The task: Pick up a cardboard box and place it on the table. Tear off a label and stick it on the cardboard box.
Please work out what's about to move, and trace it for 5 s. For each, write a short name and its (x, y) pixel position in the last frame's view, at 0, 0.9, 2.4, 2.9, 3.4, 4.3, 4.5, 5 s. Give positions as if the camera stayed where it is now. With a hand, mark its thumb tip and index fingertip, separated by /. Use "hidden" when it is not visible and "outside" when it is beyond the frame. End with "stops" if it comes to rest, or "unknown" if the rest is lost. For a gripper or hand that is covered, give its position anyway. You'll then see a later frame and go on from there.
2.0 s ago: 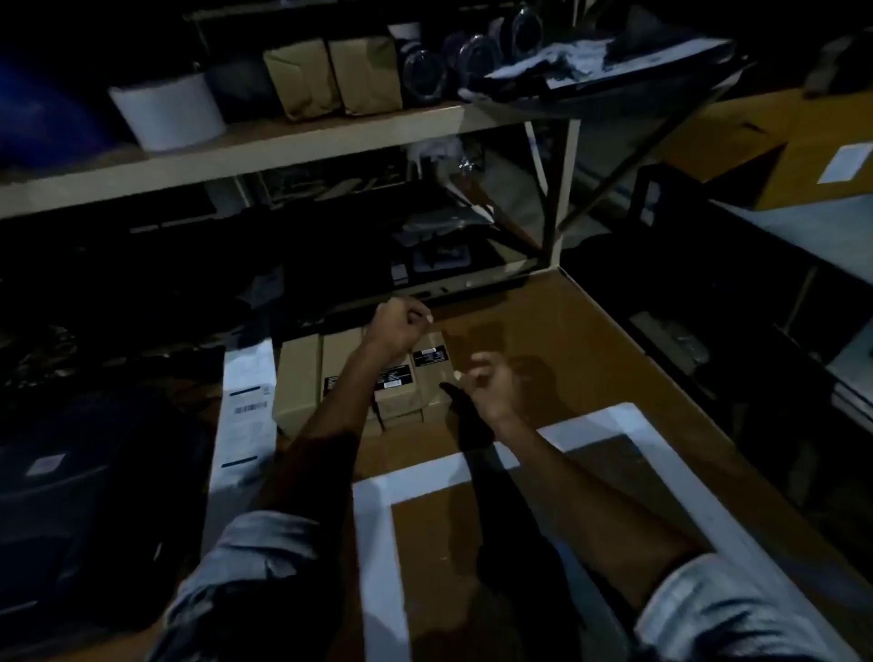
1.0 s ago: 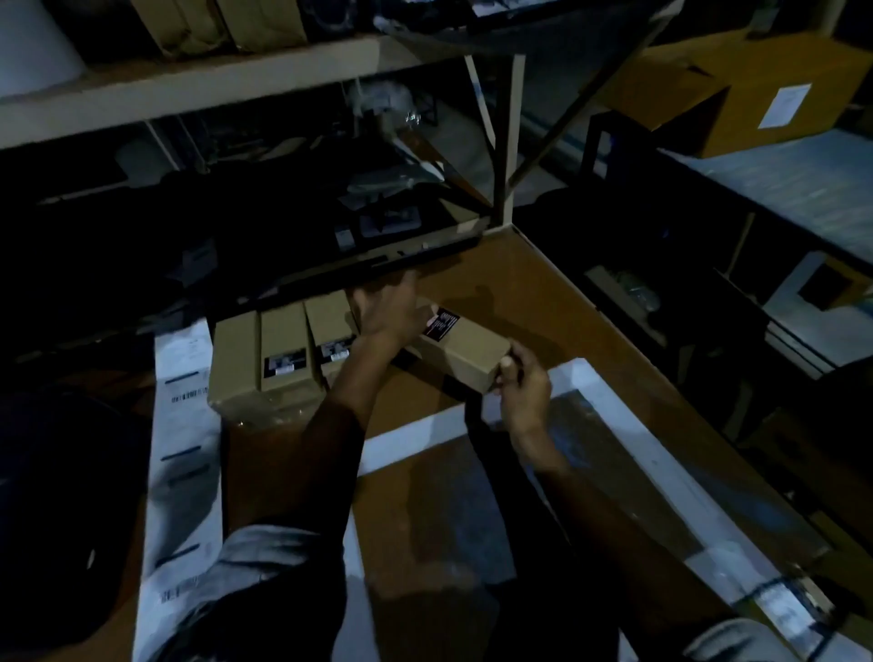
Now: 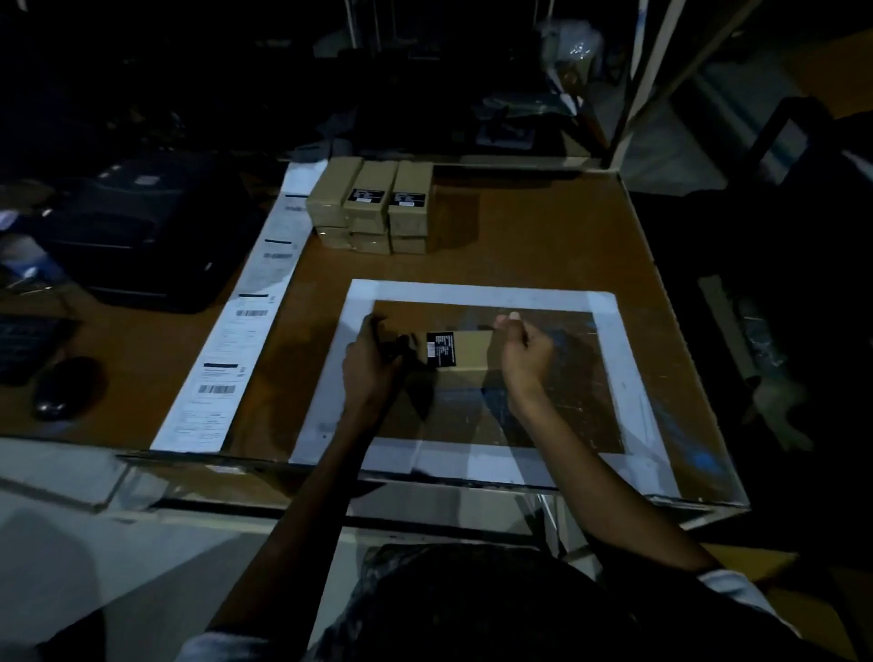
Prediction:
white barcode shipping label: (207, 405) (207, 405) (240, 401) (253, 401) (267, 400) (243, 364) (222, 364) (335, 369)
long white strip of barcode labels: (248, 314) (283, 309) (292, 312) (295, 313) (300, 310) (314, 305) (313, 290) (300, 309)
left hand: (410, 343)/(386, 315) (206, 355)/(211, 347) (241, 350)/(247, 336) (254, 346)/(262, 339) (266, 341)/(272, 339) (296, 354)/(301, 307) (298, 355)/(303, 307) (292, 343)/(295, 314)
right hand: (511, 318)/(496, 321) (233, 369)/(264, 371) (265, 334)/(263, 337) (280, 338)/(278, 340) (280, 362)/(287, 354) (261, 371)/(264, 368) (261, 361)/(261, 361) (371, 338)/(357, 333)

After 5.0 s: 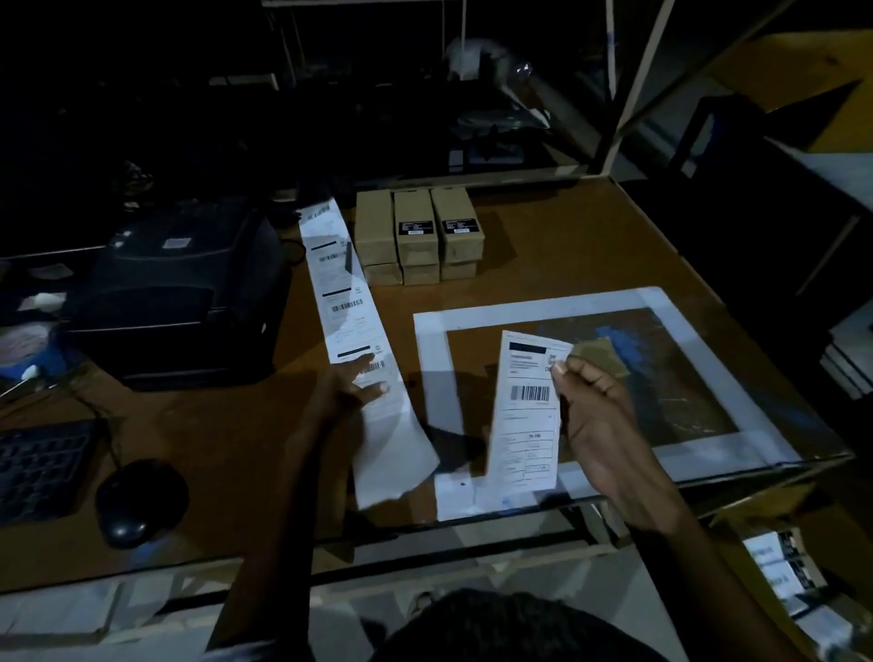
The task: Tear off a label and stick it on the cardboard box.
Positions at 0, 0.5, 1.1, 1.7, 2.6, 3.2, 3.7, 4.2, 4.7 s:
white barcode shipping label: (529, 411) (645, 440) (677, 376) (613, 352) (598, 370) (595, 374) stops
left hand: (386, 393)/(382, 361) (646, 376)/(638, 379) (691, 322)/(675, 322) (608, 305)/(598, 305) (590, 327)/(583, 330) (588, 330)/(577, 334) (588, 333)/(578, 335) (585, 333)/(575, 336) (583, 336)/(571, 338)
right hand: (548, 372)/(547, 369) (659, 391)/(648, 387) (691, 398)/(678, 410) (625, 382)/(616, 389) (612, 382)/(602, 393) (611, 384)/(600, 396) stops

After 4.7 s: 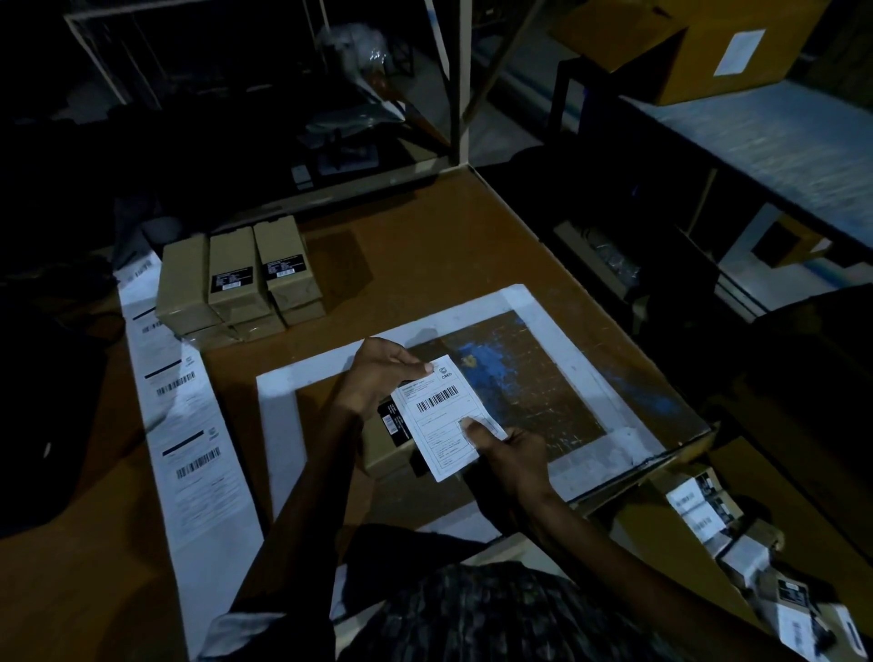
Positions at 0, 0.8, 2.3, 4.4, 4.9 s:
small brown cardboard box with black sticker: (397, 429) (397, 429) (409, 421) (414, 420) (415, 419)
left hand: (432, 370)/(422, 374) (432, 381)/(422, 368) (377, 381)/(379, 371) unknown
right hand: (458, 428)/(458, 441) (468, 425)/(476, 458) (417, 431)/(417, 385) (430, 384)/(428, 380) (431, 371)/(437, 371)

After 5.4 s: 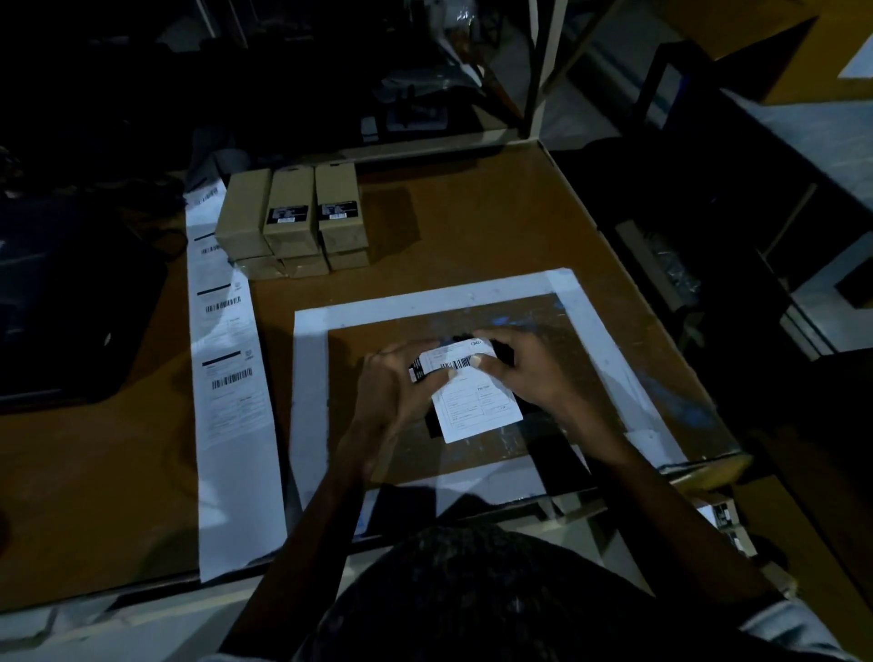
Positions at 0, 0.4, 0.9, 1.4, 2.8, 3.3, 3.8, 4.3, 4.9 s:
small brown cardboard box with black sticker: (439, 369) (443, 373) (439, 351) (436, 345) (433, 333) (433, 334) (437, 375) (430, 353) (415, 335)
white barcode shipping label: (469, 386) (466, 384) (458, 361) (454, 344) (450, 325) (450, 327) (456, 370) (448, 343) (436, 324)
left hand: (456, 365)/(435, 331) (464, 380)/(435, 331) (451, 350)/(426, 296) (444, 333)/(424, 275) (444, 343)/(434, 306) (449, 349)/(429, 306) unknown
right hand: (472, 361)/(473, 333) (470, 394)/(475, 333) (464, 360)/(461, 328) (460, 341)/(462, 315) (475, 359)/(466, 309) (467, 351)/(463, 308) (482, 413)/(482, 355) (447, 382)/(460, 325) (416, 359)/(426, 309)

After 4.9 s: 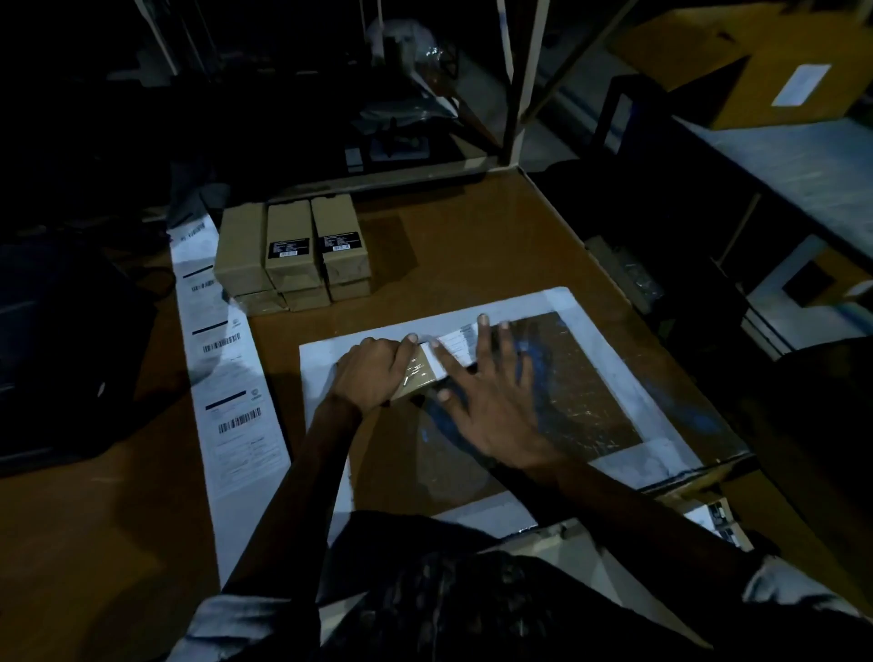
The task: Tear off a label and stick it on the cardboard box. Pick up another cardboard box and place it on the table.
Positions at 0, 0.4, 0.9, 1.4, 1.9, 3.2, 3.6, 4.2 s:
small brown cardboard box with black sticker: (434, 362) (438, 362) (450, 388) (448, 387) (462, 399) (577, 367) (582, 366) (591, 365)
white barcode shipping label: (454, 349) (457, 352) (463, 381) (466, 375) (482, 395) (591, 380) (596, 379) (605, 378)
left hand: (413, 334)/(402, 366) (413, 339)/(402, 367) (457, 410)/(427, 348) (465, 407)/(379, 335) (470, 432)/(427, 313) (548, 409)/(527, 347) unknown
right hand: (440, 386)/(444, 335) (474, 359)/(489, 316) (474, 374)/(485, 338) (442, 401)/(445, 358) (503, 430)/(489, 364) (588, 408)/(638, 396) unknown

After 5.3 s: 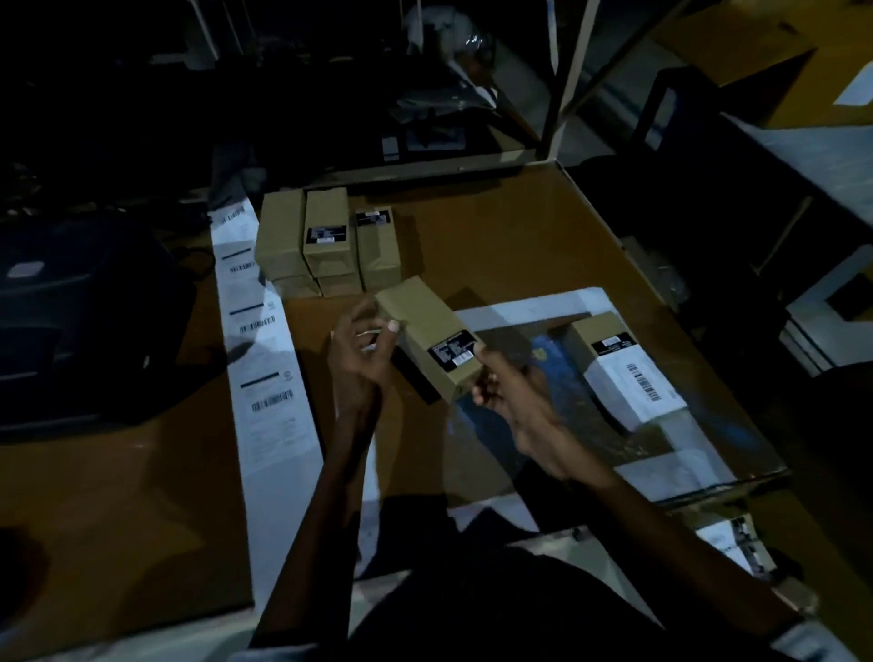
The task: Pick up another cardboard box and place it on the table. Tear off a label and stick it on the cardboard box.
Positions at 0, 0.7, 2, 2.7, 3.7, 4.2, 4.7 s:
small brown cardboard box with black sticker: (431, 336) (479, 415) (439, 417) (453, 421) stops
left hand: (394, 322)/(373, 303) (453, 443)/(421, 418) (421, 467)/(390, 352) (282, 478)/(270, 434) (284, 450)/(285, 451) unknown
right hand: (477, 354)/(476, 366) (520, 394)/(517, 394) (485, 440)/(468, 369) (291, 465)/(301, 441) (307, 470)/(305, 446) (312, 455)/(316, 428) (304, 456)/(281, 440)

